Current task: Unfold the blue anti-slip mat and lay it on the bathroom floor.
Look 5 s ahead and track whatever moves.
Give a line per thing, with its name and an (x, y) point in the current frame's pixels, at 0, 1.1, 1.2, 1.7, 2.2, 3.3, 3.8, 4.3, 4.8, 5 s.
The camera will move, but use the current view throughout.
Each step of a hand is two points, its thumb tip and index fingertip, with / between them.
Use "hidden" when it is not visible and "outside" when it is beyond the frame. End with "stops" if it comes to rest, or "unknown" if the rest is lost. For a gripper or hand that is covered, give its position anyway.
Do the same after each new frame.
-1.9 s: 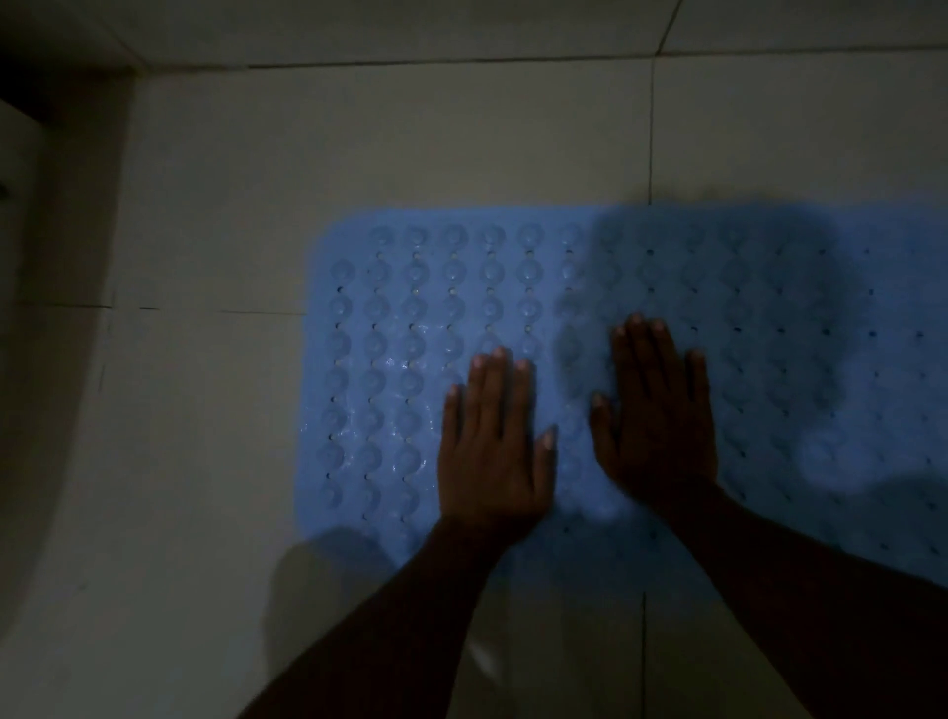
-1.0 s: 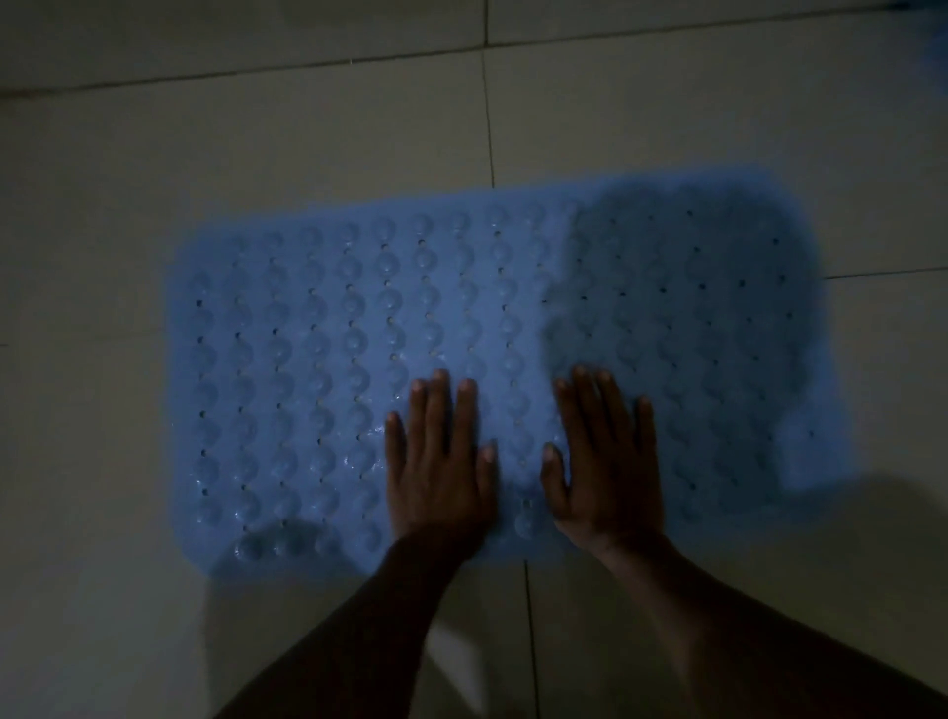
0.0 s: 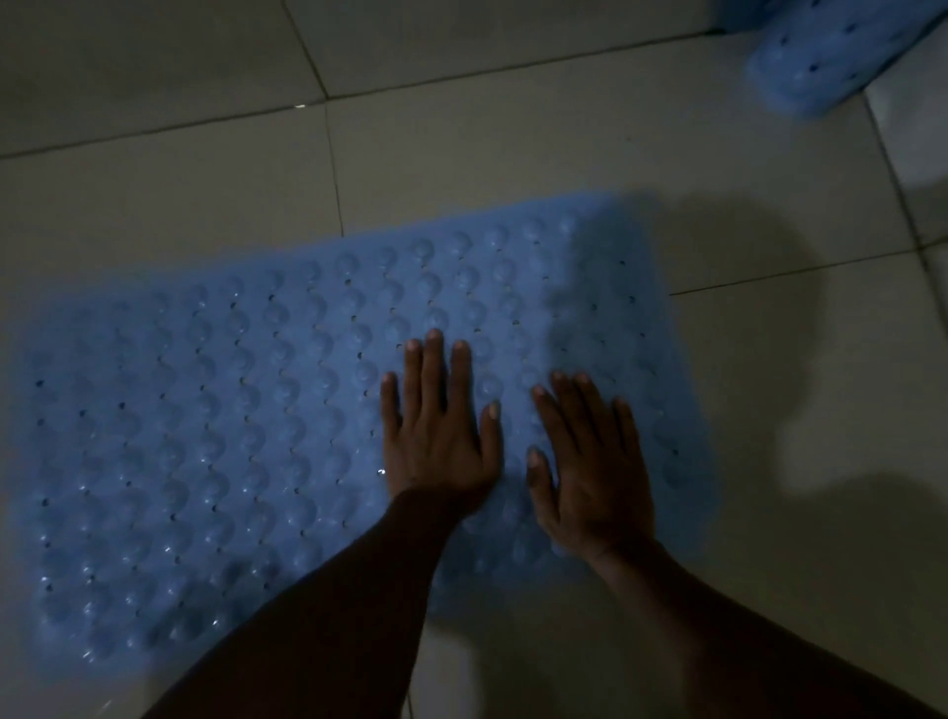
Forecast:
left hand: (487, 404)/(450, 343) (410, 421)/(381, 358) (411, 420)/(380, 356) (385, 417)/(363, 363) (263, 413)/(221, 354) (172, 516)/(113, 470) (146, 545)/(110, 491) (187, 556)/(119, 505) (97, 487)/(87, 441) (135, 444)/(88, 392)
right hand: (536, 447)/(545, 387) (569, 386)/(591, 321) (569, 386)/(593, 321) (436, 340)/(457, 282) (436, 343)/(458, 284) (293, 460)/(321, 392) (240, 547)/(263, 473) (188, 481)/(200, 411) (199, 426)/(203, 357) (202, 422)/(204, 356)

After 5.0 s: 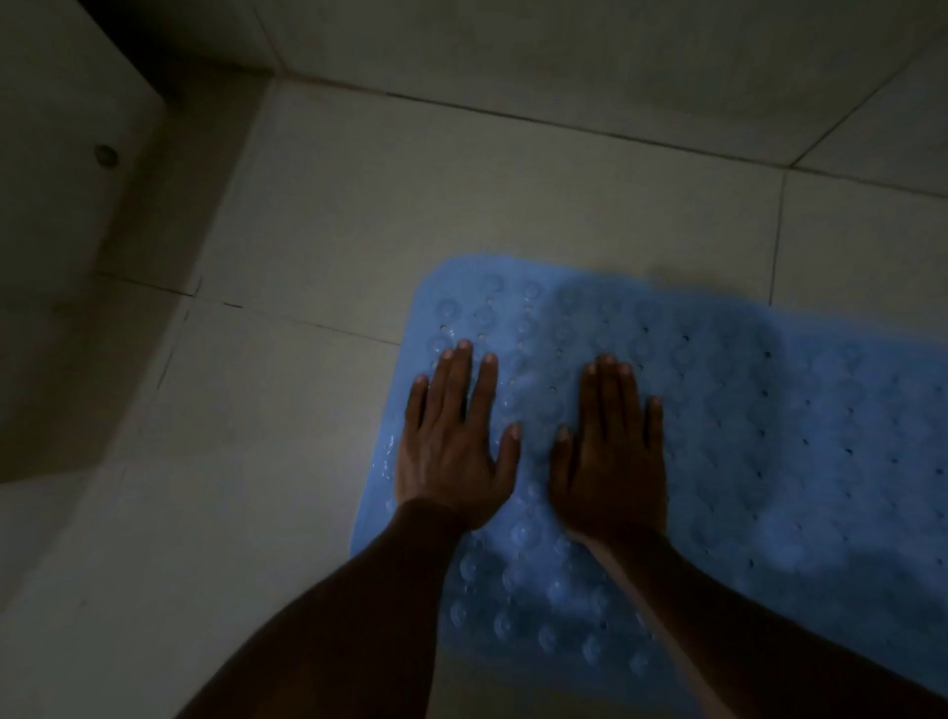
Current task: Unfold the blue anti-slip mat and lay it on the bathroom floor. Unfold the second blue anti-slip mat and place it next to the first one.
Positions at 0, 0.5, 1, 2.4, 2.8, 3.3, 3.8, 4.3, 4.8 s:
left hand: (512, 420)/(483, 352) (505, 424)/(478, 356) (571, 405)/(542, 334) (697, 456)/(673, 379) (865, 461)/(868, 388) (874, 456)/(876, 385) outside outside unknown
right hand: (573, 425)/(604, 366) (639, 382)/(677, 325) (642, 382)/(679, 324) (905, 482)/outside (896, 487)/(947, 433) outside outside outside unknown

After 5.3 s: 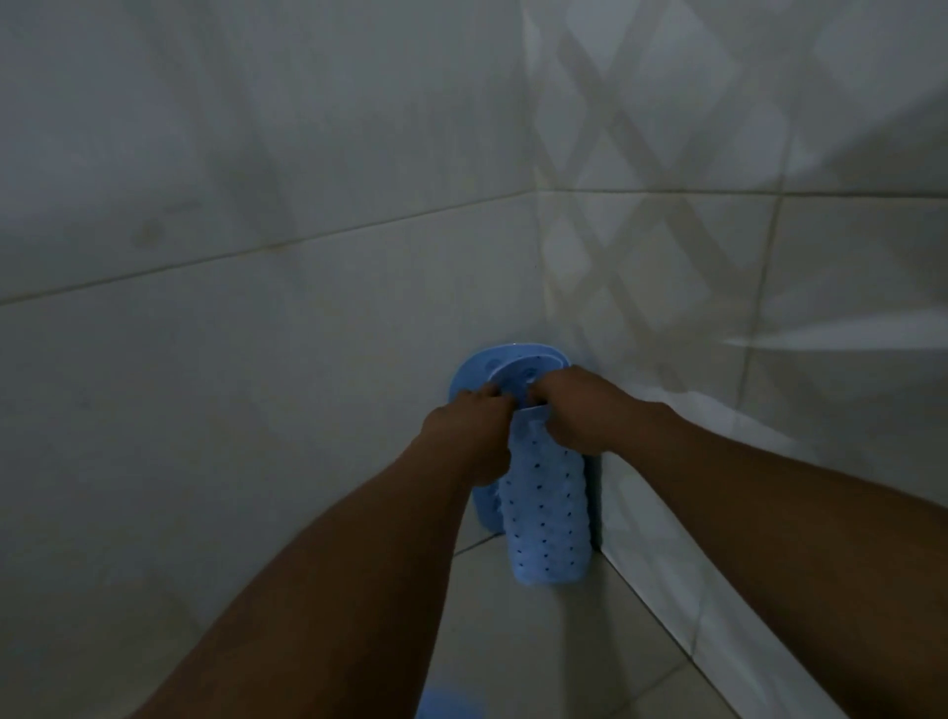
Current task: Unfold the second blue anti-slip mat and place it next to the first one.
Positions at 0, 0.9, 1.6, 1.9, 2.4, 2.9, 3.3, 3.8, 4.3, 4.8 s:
blue anti-slip bath mat: (542, 474) outside outside outside outside outside outside hidden hidden hidden
left hand: (503, 445)/(514, 413) outside outside outside outside unknown
right hand: (549, 418)/(534, 407) (9, 713)/(33, 706) outside outside outside unknown

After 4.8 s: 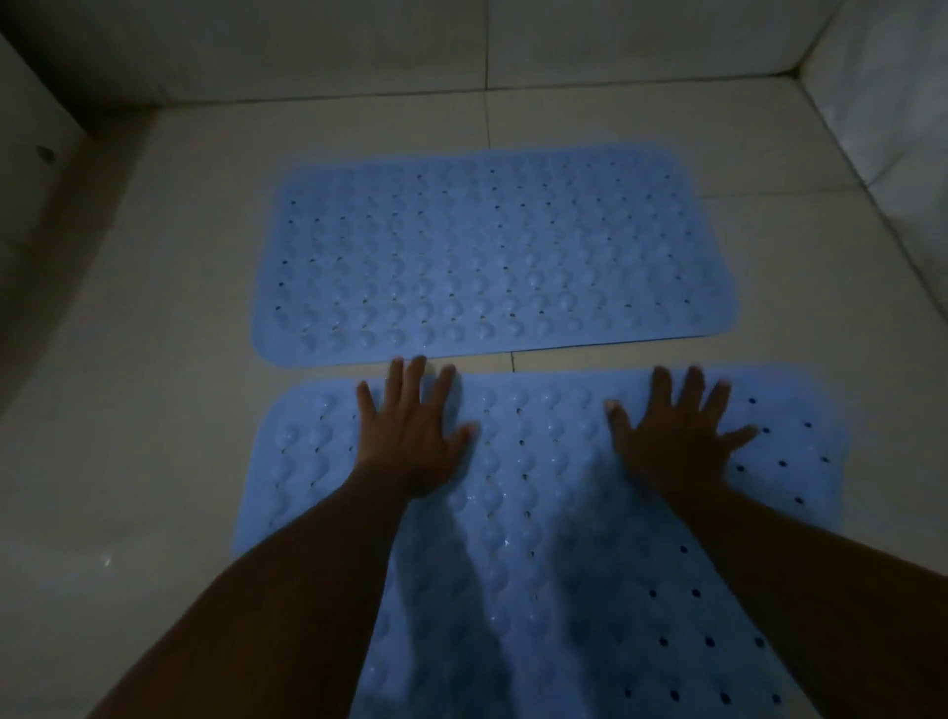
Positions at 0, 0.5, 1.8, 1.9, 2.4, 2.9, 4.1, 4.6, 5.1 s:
blue anti-slip bath mat: (541, 534) (536, 505) (523, 510) (520, 511) (510, 510) (534, 515) (532, 495) stops
left hand: (474, 419)/(447, 361) (470, 417)/(436, 365) (536, 488)/(488, 419) (535, 487)/(487, 417) (522, 495)/(479, 420) (471, 487)/(400, 406) (347, 445)/(298, 399) (349, 447)/(301, 396) (368, 434)/(329, 386)
right hand: (611, 400)/(664, 368) (590, 385)/(637, 348) (770, 497)/(854, 507) (773, 497)/(857, 514) (672, 496)/(716, 456) (547, 441)/(591, 393) (387, 426)/(408, 378) stops

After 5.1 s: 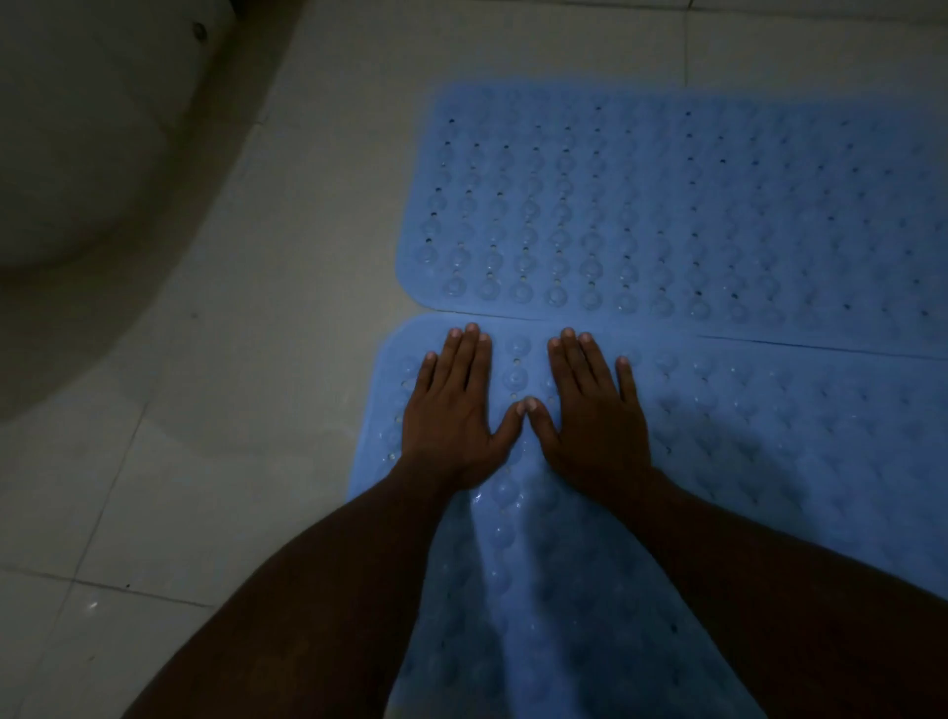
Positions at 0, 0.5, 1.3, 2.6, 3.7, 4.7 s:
left hand: (517, 399)/(476, 337) (532, 388)/(516, 325) (617, 402)/(598, 335) (735, 431)/(716, 364) (831, 363)/(793, 304) (746, 380)/(731, 313)
right hand: (538, 397)/(565, 340) (609, 393)/(622, 337) (681, 397)/(707, 339) (809, 424)/(846, 367) (876, 369)/(913, 321) (908, 374)/outside

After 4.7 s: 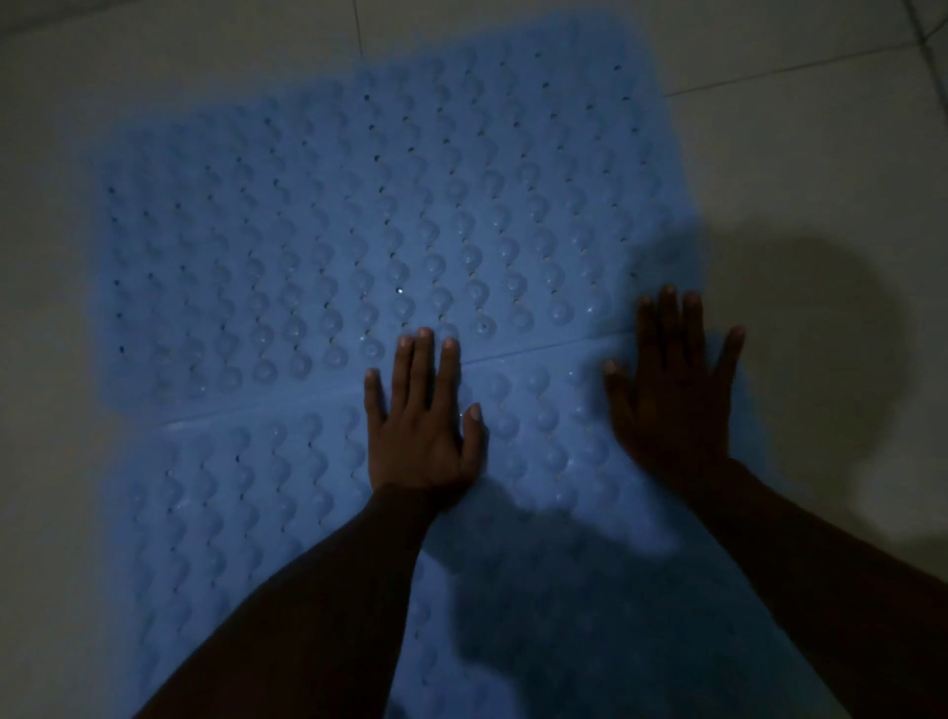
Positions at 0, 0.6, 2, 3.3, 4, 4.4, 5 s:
left hand: (472, 405)/(442, 338) (408, 413)/(382, 355) (245, 455)/(199, 413) (204, 443)/(191, 411) (213, 535)/(185, 481) (216, 529)/(179, 485) (273, 520)/(223, 474)
right hand: (618, 356)/(657, 298) (523, 372)/(558, 315) (442, 392)/(465, 336) (289, 480)/(305, 414) (304, 495)/(316, 430) (363, 525)/(360, 456) (438, 493)/(438, 427)

